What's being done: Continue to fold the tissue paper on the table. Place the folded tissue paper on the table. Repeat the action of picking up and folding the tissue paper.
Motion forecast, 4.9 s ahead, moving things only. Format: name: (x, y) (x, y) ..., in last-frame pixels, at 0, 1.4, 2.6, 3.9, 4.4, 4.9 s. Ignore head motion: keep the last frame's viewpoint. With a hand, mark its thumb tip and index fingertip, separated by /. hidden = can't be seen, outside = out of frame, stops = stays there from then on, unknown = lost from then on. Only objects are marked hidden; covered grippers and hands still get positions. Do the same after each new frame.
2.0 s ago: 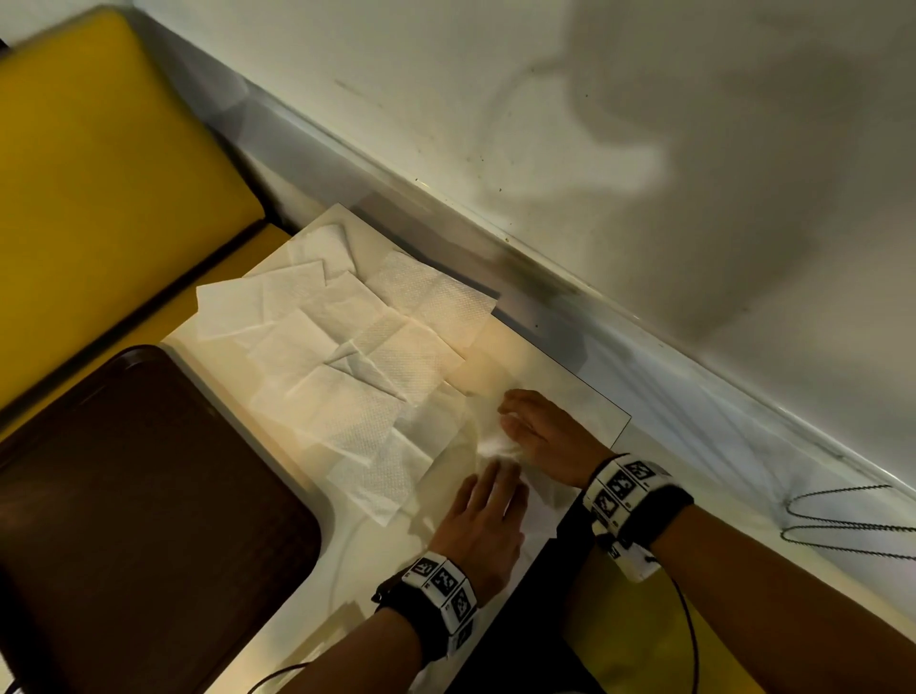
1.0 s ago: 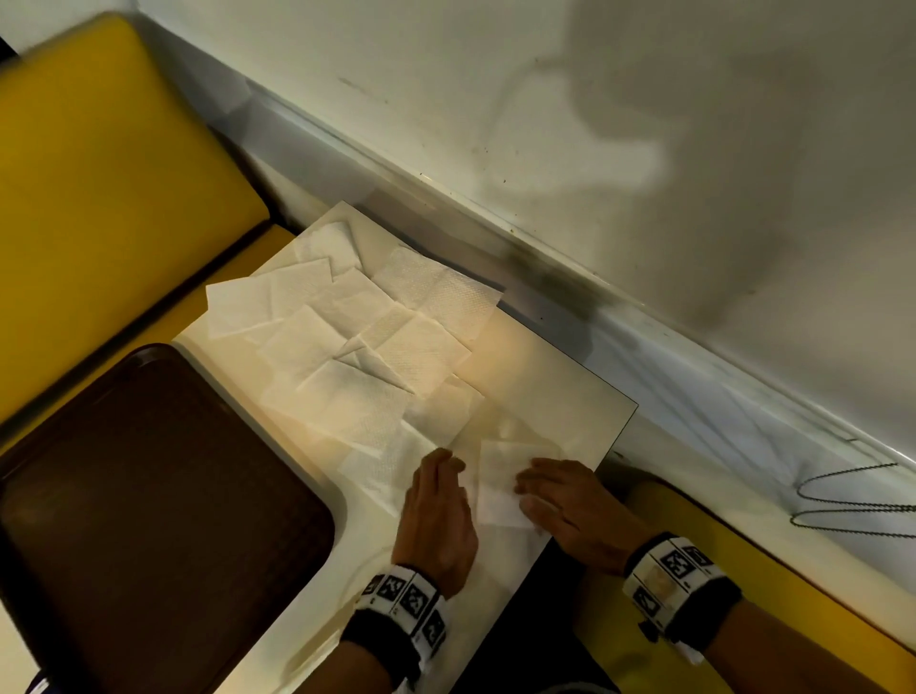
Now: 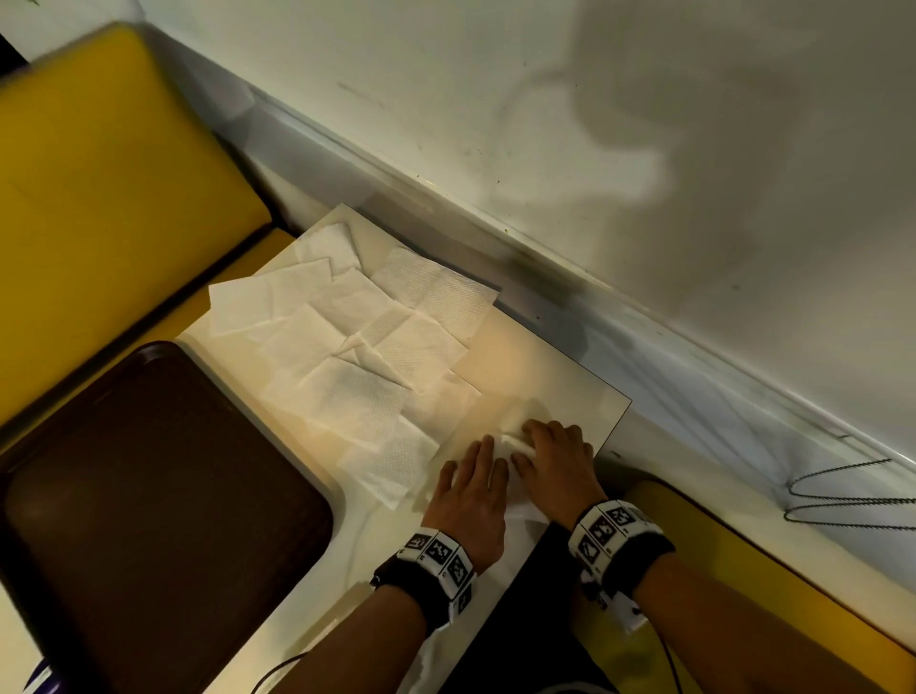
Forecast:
white tissue paper: (512, 479) outside hidden hidden hidden hidden
white tissue paper: (414, 442) (415, 449) (484, 455) outside outside outside
white tissue paper: (415, 348) (415, 348) (415, 348) (415, 348) (413, 348) (444, 394)
left hand: (491, 534)/(493, 481) (335, 647)/(328, 610) (450, 462)/(464, 445) (267, 640)/(270, 649) (296, 666)/(282, 664) (353, 576)/(351, 559)
right hand: (518, 452)/(524, 433) (397, 513)/(387, 490) (489, 407)/(472, 390) (431, 502)/(432, 513) (426, 392)/(427, 365) (473, 466)/(465, 446)

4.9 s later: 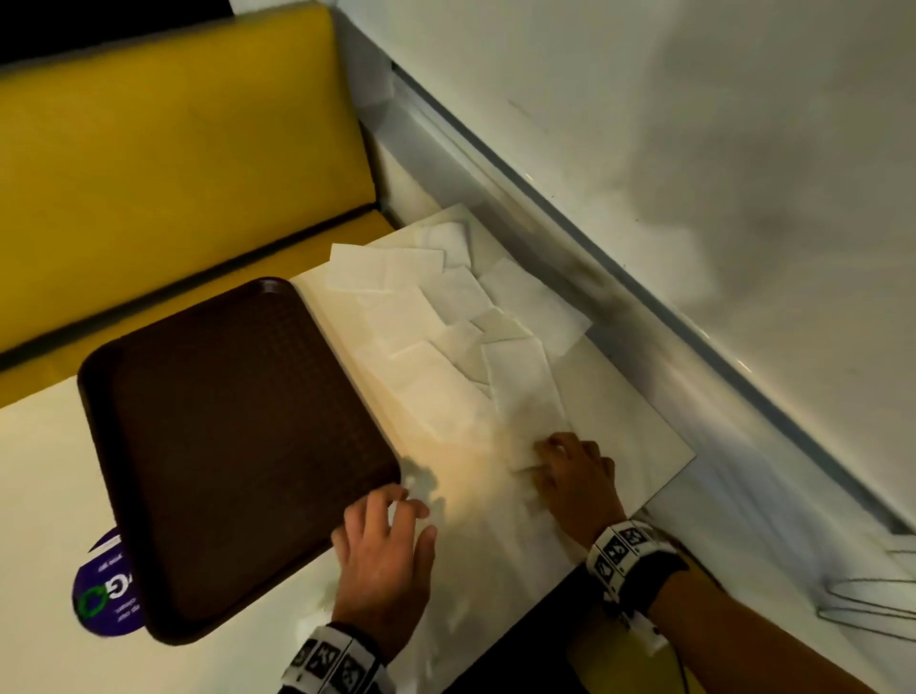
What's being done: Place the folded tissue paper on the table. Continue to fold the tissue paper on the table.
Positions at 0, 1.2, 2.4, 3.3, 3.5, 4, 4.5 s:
white tissue paper: (525, 398) (559, 423) (559, 491) (563, 489) (558, 484) outside (349, 690)
left hand: (433, 532)/(429, 518) (560, 517)/(560, 480) (534, 492)/(538, 442) (535, 502)/(535, 454) (541, 490)/(537, 440) (350, 625)/(352, 618) (344, 615)/(341, 603)
right hand: (542, 471)/(536, 451) (607, 460)/(604, 437) (573, 500)/(550, 446) (564, 456)/(563, 442) (555, 454)/(559, 448) (384, 607)/(388, 608) (380, 608)/(373, 596)

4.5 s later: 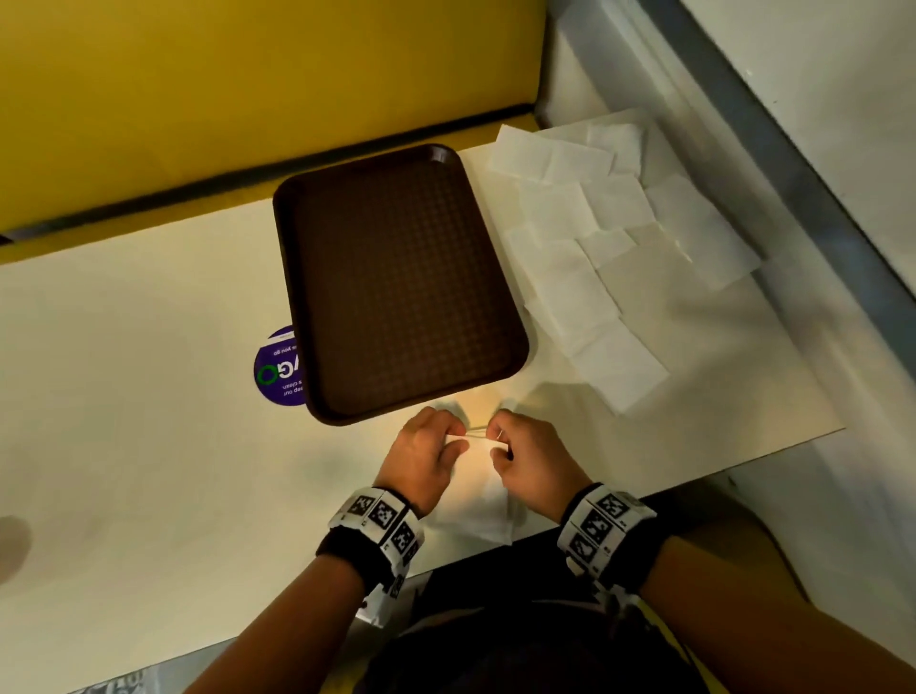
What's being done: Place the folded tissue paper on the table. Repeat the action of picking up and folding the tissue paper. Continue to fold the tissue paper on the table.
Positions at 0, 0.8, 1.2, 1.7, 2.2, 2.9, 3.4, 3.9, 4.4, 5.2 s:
white tissue paper: (472, 489) (555, 454) (555, 454) (555, 454) hidden hidden hidden hidden hidden hidden
white tissue paper: (617, 363) (625, 354) (633, 373) (660, 338) (484, 479) hidden hidden hidden (551, 405) hidden
white tissue paper: (701, 230) (701, 230) (701, 230) (701, 230) (701, 230) (704, 236) (689, 337) (684, 347) (724, 327) (472, 466)
left hand: (461, 445)/(461, 436) (612, 379)/(602, 338) (617, 375)/(618, 359) (636, 315)/(640, 317) (468, 438)/(474, 442) (500, 408)/(489, 381) (674, 368)/(669, 345) (654, 352)/(659, 352) (716, 287)/(721, 291) (443, 415)/(448, 420)
right hand: (494, 450)/(490, 438) (637, 394)/(643, 366) (646, 371)/(658, 337) (705, 318)/(687, 326) (584, 393)/(582, 403) (693, 311)/(699, 289) (658, 424)/(667, 386) (688, 413)/(684, 389) (743, 300)/(731, 284) (513, 418)/(512, 418)

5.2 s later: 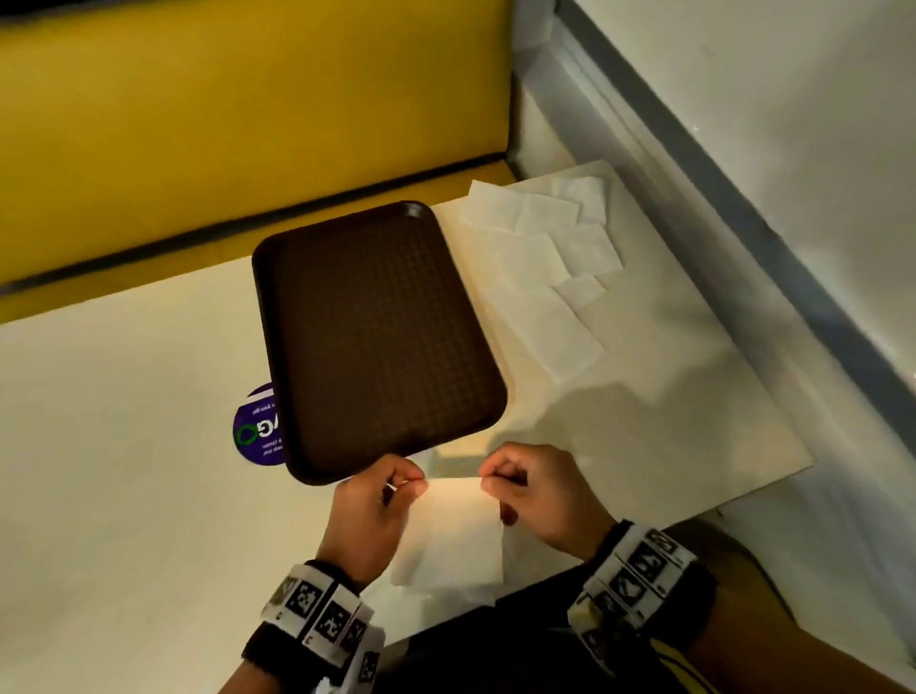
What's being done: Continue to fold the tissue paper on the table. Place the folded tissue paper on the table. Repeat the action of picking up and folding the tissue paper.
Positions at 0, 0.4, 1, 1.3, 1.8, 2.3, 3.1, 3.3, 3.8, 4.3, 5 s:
white tissue paper: (451, 531) (447, 546) (493, 487) (493, 487) (493, 487) (493, 487) (493, 487) hidden hidden hidden hidden
white tissue paper: (547, 329) (547, 329) (550, 325) (638, 356) (696, 330) (721, 375) (490, 485) (445, 534) (448, 543) (484, 481) hidden
white tissue paper: (558, 256) (558, 256) (558, 256) (558, 256) (558, 256) (558, 256) (558, 256) (558, 256) (558, 256) (557, 258) (556, 295)
white tissue paper: (520, 213) (520, 213) (520, 213) (520, 213) (520, 213) (520, 213) (520, 213) (520, 213) (520, 213) (520, 213) (528, 245)
creased white tissue paper: (584, 200) (584, 200) (584, 200) (584, 200) (584, 200) (584, 200) (584, 200) (584, 200) (584, 200) (584, 200) (587, 223)
white tissue paper: (580, 292) (580, 292) (580, 292) (580, 292) (580, 292) (580, 292) (580, 292) (580, 292) (580, 292) (580, 292) (601, 321)
left hand: (422, 477)/(426, 484) (423, 500)/(422, 488) (555, 380)/(554, 347) (619, 363)/(609, 362) (670, 281)/(642, 289) (605, 277)/(650, 323) (465, 433)/(468, 438) (423, 487)/(421, 496) (430, 506)/(423, 481) (547, 316)/(540, 293) (575, 341)/(566, 310)
right hand: (491, 478)/(490, 479) (473, 496)/(467, 485) (633, 492)/(635, 480) (660, 407)/(690, 345) (704, 320)/(690, 308) (747, 351)/(722, 346) (519, 444)/(510, 443) (463, 488)/(461, 489) (459, 490)/(458, 478) (617, 467)/(620, 463) (660, 488)/(659, 478)

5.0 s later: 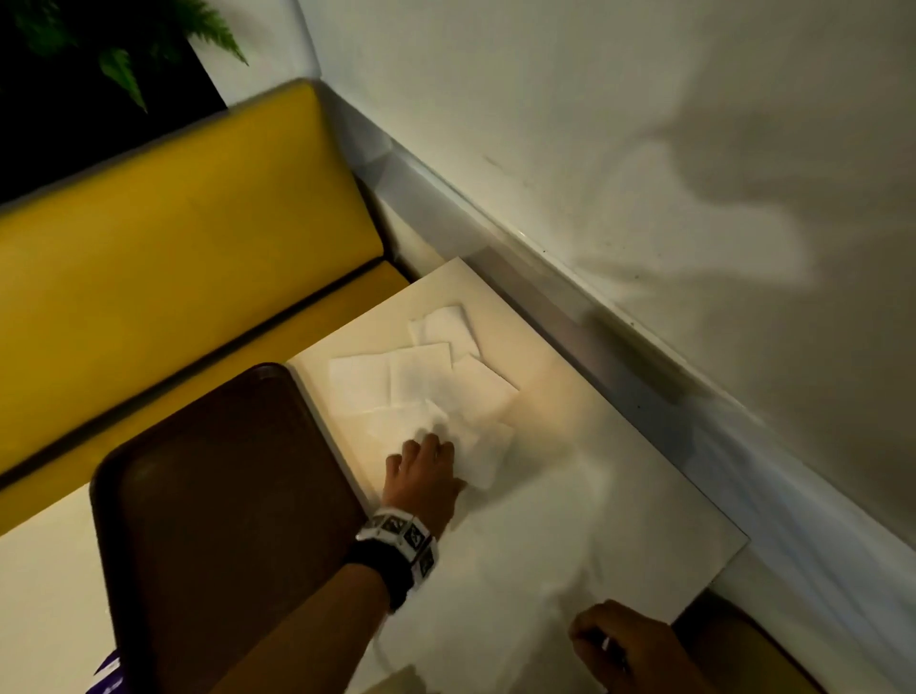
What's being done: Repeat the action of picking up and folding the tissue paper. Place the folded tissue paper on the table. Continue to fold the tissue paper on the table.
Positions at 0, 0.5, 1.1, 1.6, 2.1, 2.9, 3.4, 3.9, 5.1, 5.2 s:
white tissue paper: (445, 409) (505, 496) (507, 487) (528, 465) (474, 508) (466, 630) (485, 619) (435, 667) outside outside
white tissue paper: (391, 379) (436, 453) stops
creased white tissue paper: (448, 333) (497, 398) (515, 419) stops
white tissue paper: (477, 451) (546, 549) (522, 534) stops
left hand: (460, 476)/(444, 440) (519, 595)/(512, 545) (553, 519)/(531, 482) (532, 488)/(528, 480) (447, 477)/(462, 490) (359, 539)/(413, 549) (449, 549)/(459, 571) (383, 612)/(391, 628) (405, 669)/(395, 631) (434, 626)/(423, 590)
right hand: (577, 658)/(569, 651) (573, 620)/(563, 612) (603, 601)/(596, 596) (608, 571)/(600, 568) (519, 496)/(501, 483) (521, 565)/(494, 603) (548, 571)/(507, 549) (468, 593)/(457, 602) outside outside

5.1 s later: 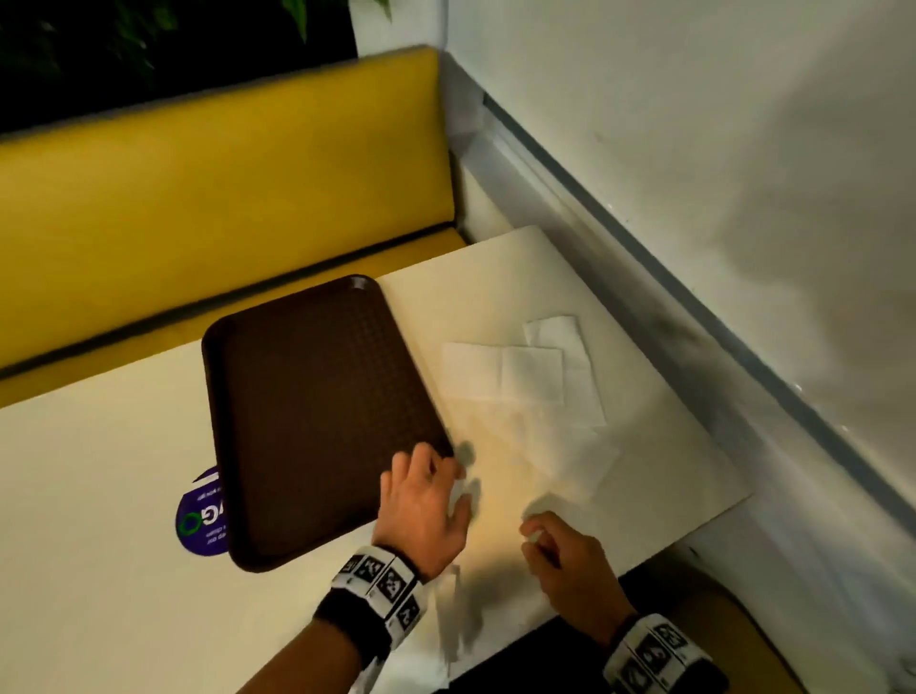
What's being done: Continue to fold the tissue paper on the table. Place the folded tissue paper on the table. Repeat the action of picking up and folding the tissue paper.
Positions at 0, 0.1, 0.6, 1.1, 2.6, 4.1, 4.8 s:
white tissue paper: (501, 373) (501, 373) (523, 368) (517, 372) (540, 458) (393, 625) hidden
left hand: (470, 504)/(462, 479) (495, 481)/(486, 457) (516, 379)/(515, 333) (516, 376)/(507, 352) (512, 393)/(516, 406) (378, 577)/(362, 555) (557, 430)/(552, 391)
right hand: (526, 549)/(523, 543) (559, 549)/(557, 544) (669, 589)/(673, 560) (670, 547)/(669, 539) (593, 431)/(574, 427) (417, 558)/(417, 552) (630, 553)/(633, 561)

